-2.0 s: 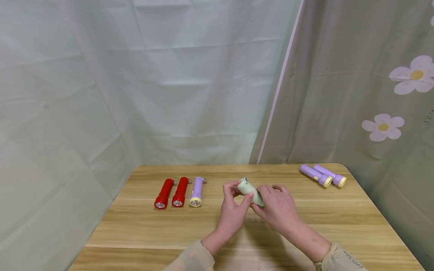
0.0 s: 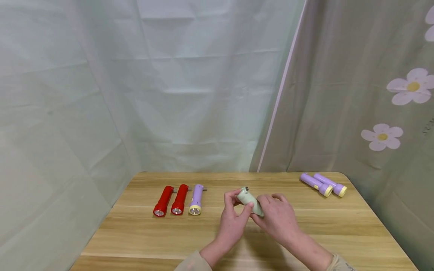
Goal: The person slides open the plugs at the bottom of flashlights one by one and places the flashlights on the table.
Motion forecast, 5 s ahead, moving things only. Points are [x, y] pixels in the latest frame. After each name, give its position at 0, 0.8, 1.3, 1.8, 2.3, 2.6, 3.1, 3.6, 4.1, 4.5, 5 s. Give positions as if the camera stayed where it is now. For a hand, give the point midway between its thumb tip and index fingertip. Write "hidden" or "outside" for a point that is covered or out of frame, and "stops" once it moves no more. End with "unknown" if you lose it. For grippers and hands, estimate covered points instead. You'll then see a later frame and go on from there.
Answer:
left hand: [240, 197] [240, 198] [239, 198] [240, 198] [240, 198] [240, 199] [240, 198] [240, 197] [240, 193] [239, 191] [236, 187]
right hand: [247, 209] [247, 210] [248, 210] [247, 211] [247, 212] [247, 212] [245, 211] [245, 210] [245, 210] [242, 211] [239, 207]

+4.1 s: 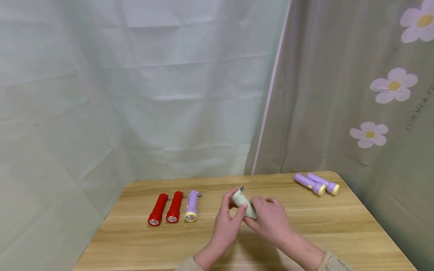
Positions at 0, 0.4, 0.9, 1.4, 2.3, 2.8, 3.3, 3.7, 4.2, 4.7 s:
pale green flashlight: [245, 205] [244, 205] [242, 205] [240, 201] [219, 201] [212, 204] stops
left hand: [235, 197] [234, 194] [231, 190] [217, 198] [202, 242] [201, 250] [202, 252] unknown
right hand: [240, 214] [238, 214] [234, 211] [231, 204] [209, 206] [203, 206] [204, 205] [203, 207] [203, 205] [205, 201]

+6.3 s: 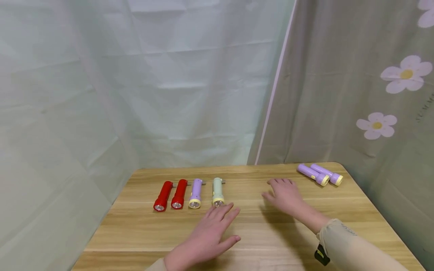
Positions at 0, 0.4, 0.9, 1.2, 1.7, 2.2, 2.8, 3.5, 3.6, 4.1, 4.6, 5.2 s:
purple flashlight with yellow rim: [313, 175] [313, 175] [313, 175] [313, 175] [313, 175] [312, 174] [312, 174] [309, 181] [309, 183] [308, 195] [307, 202] [306, 201]
left hand: [232, 223] [249, 222] unknown
right hand: [259, 189] [280, 189] [303, 185] [310, 181] [310, 177] [309, 177] [310, 178] [307, 185] [307, 187] [307, 200] [305, 205] [304, 208]

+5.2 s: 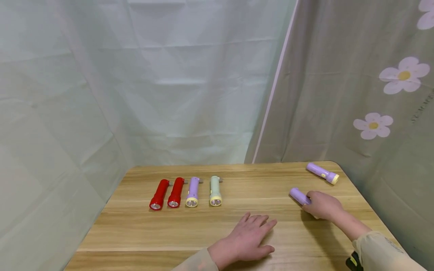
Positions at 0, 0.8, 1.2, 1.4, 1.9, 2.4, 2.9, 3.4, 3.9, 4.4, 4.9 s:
purple flashlight with yellow rim: [304, 199] [298, 195] [285, 191] [282, 191] [275, 192] [266, 194] [258, 194] [252, 191] [247, 191] stops
left hand: [269, 235] [265, 231] [254, 215] [248, 211] [238, 206] [233, 195] [233, 188] [236, 184] stops
right hand: [301, 207] [292, 199] [278, 196] [274, 196] [267, 197] [257, 199] [250, 199] [245, 197] [241, 196] stops

